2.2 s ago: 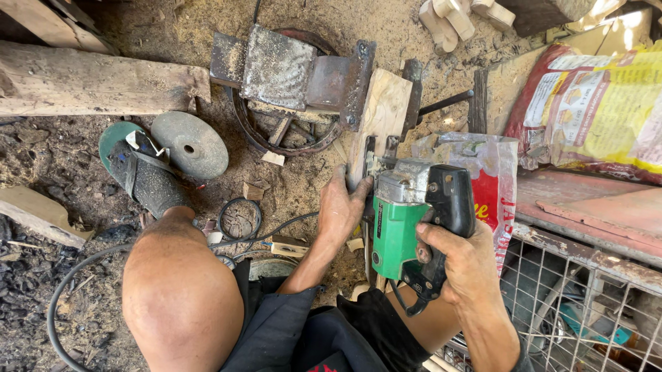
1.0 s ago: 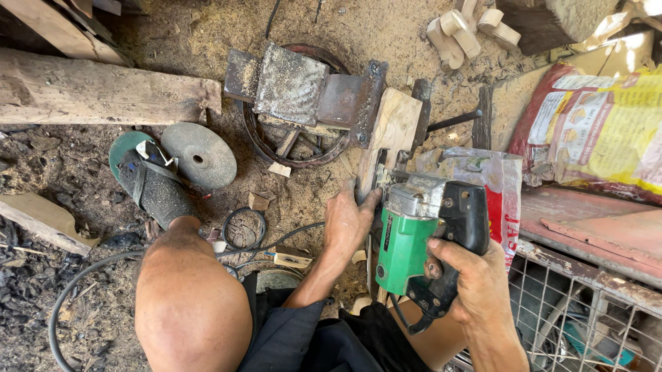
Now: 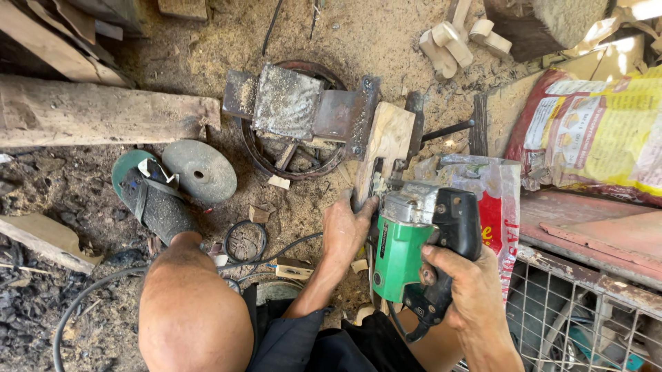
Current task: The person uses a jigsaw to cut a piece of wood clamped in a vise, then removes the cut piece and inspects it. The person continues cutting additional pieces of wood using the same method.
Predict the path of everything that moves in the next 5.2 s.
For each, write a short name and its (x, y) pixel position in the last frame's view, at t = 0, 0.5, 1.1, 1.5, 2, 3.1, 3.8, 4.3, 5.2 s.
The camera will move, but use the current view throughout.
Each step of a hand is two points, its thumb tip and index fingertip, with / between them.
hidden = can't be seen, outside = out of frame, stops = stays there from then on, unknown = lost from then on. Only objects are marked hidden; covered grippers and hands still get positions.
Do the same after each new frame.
green and black jigsaw: (422, 240) (419, 240) (418, 228) (416, 230) (418, 226) (412, 218) (410, 219) (396, 236) (420, 234)
left hand: (373, 200)/(359, 198) (370, 200)/(358, 200) (370, 191)/(344, 187) (365, 198)/(352, 185) (362, 198)/(346, 187) (358, 204)/(355, 206) (400, 215)/(369, 192) (430, 209)/(402, 200) (433, 214)/(418, 206)
right hand: (427, 250)/(430, 240) (425, 249)/(429, 240) (418, 241)/(419, 239) (418, 238)/(420, 235) (417, 237)/(419, 237) (412, 236)/(414, 229) (406, 220)/(403, 218) (391, 233)/(380, 215) (363, 164)/(356, 173)

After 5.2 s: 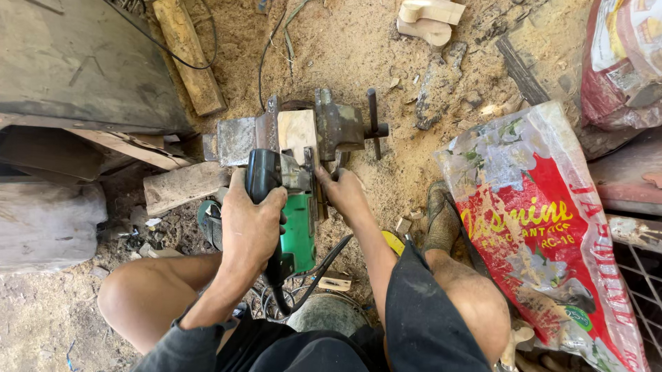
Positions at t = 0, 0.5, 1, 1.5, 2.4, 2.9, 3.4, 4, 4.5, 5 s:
green and black jigsaw: (281, 212) (285, 204) (281, 201) (281, 200) (284, 198) (285, 195) (285, 194) (289, 198) (282, 223) (268, 228)
left hand: (285, 190)/(271, 187) (288, 187)/(277, 184) (287, 186)/(276, 182) (286, 187)/(276, 183) (288, 185)/(279, 179) (289, 183)/(280, 178) (289, 183)/(281, 176) (288, 184)/(277, 171) (270, 210)/(271, 203) (267, 207)/(260, 200)
right hand: (318, 170)/(330, 181) (314, 173)/(323, 178) (311, 172)/(323, 184) (312, 171)/(325, 187) (312, 170)/(326, 188) (313, 169)/(327, 188) (314, 168)/(328, 186) (317, 164)/(334, 176) (395, 158)/(384, 163) (373, 177)/(369, 180)

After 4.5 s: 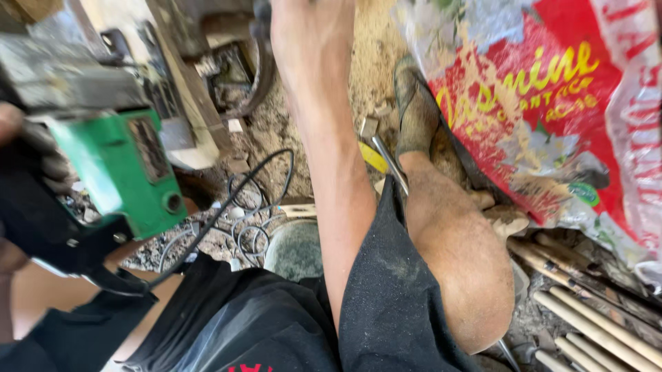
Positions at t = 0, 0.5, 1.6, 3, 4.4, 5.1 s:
green and black jigsaw: (83, 165) (67, 178) (11, 101) outside (14, 91) (31, 101)
left hand: (28, 152)/(38, 138) (27, 147)/(17, 137) outside outside outside outside
right hand: outside/(256, 2) (226, 34)/(239, 44) (155, 48)/(190, 55) (149, 41)/(194, 61) (147, 54)/(191, 48) (154, 50)/(190, 59)

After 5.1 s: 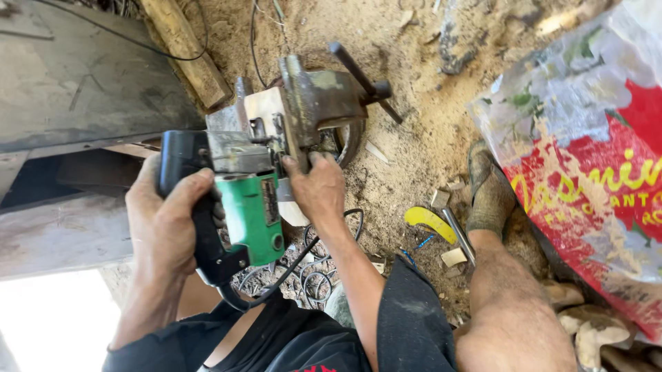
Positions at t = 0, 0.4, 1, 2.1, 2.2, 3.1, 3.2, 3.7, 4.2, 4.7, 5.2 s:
green and black jigsaw: (222, 196) (222, 200) (220, 201) (58, 358) outside (402, 292) (394, 277) (342, 186) (339, 167) (344, 166) (344, 167)
left hand: (205, 171)/(198, 158) (206, 179)/(199, 166) (204, 176)/(198, 169) (41, 351)/(35, 305) outside (308, 235)/(324, 219) (307, 219)/(301, 194) (312, 204)/(298, 166) (317, 192)/(302, 175) stops
right hand: (284, 162)/(302, 166) (286, 159)/(304, 159) (287, 159)/(305, 162) (285, 163)/(307, 174) (267, 298)/(293, 272) (397, 291)/(418, 268) (390, 284)/(414, 263) (356, 222)/(366, 192) (351, 205)/(367, 168) (359, 198)/(369, 163) (361, 196)/(366, 164)

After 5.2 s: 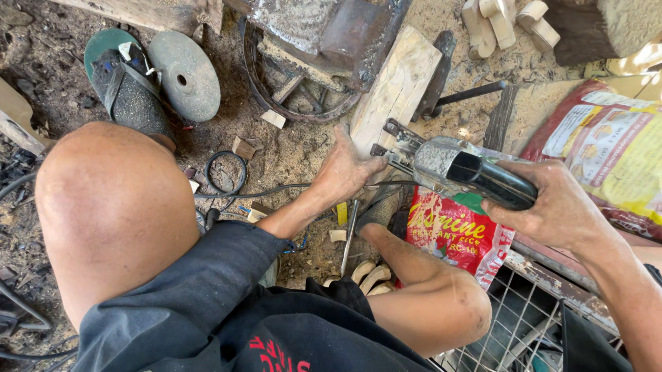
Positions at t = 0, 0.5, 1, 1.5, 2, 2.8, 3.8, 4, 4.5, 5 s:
green and black jigsaw: (463, 174) (460, 172) (457, 171) (455, 171) (455, 169) (457, 174) (293, 215) (281, 206) stops
metal vise handle: (471, 93) (471, 93) (471, 93) (471, 93) (471, 93) (471, 93) (471, 93) (471, 93) (471, 93) (453, 100)
left hand: (386, 160)/(342, 123) (381, 160)/(343, 132) (379, 158)/(342, 125) (378, 157)/(341, 129) (375, 154)/(346, 131) (380, 152)/(353, 131) (342, 156)/(338, 138) (340, 160)/(334, 149) (372, 111)/(337, 82) (405, 90)/(355, 64)
right hand: (490, 211)/(487, 187) (481, 208)/(484, 186) (479, 208)/(478, 181) (480, 206)/(478, 181) (476, 203)/(477, 177) (482, 212)/(478, 186) (311, 218)/(309, 211) (299, 212)/(296, 205) (367, 175)/(364, 175) (519, 8)/(494, 11)

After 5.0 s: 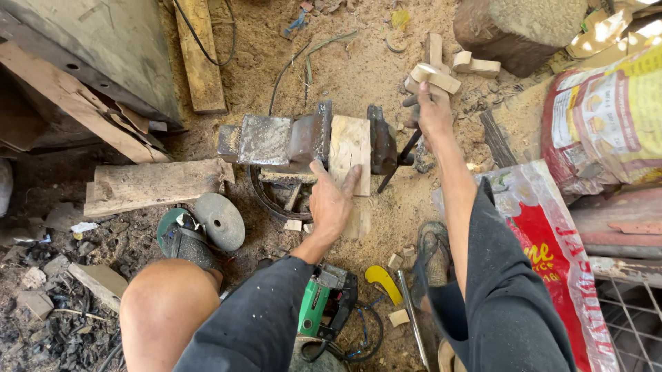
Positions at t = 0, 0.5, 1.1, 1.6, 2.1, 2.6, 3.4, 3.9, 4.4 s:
pale wood block: (350, 168) (350, 168) (350, 168) (350, 168) (350, 168) (352, 171) (346, 221) (375, 237) (381, 239)
metal vise handle: (401, 158) (418, 147) (417, 157) (416, 159) (421, 158) (416, 161) (404, 299) stops
left hand: (358, 168)/(322, 166) (359, 169)/(313, 161) (360, 165)/(321, 161) (347, 159)/(326, 163) (338, 167)/(320, 165) (336, 165)/(329, 173) (323, 213)/(343, 208) (360, 251)/(365, 218) (366, 272)/(370, 225)
right hand: (422, 83)/(412, 90) (439, 92)/(437, 96) (421, 177)/(390, 182) (450, 148)/(428, 154) (451, 134)/(419, 138) (437, 171)/(408, 177) (410, 231)/(389, 225) (399, 211)/(362, 208) (399, 219)/(360, 227)

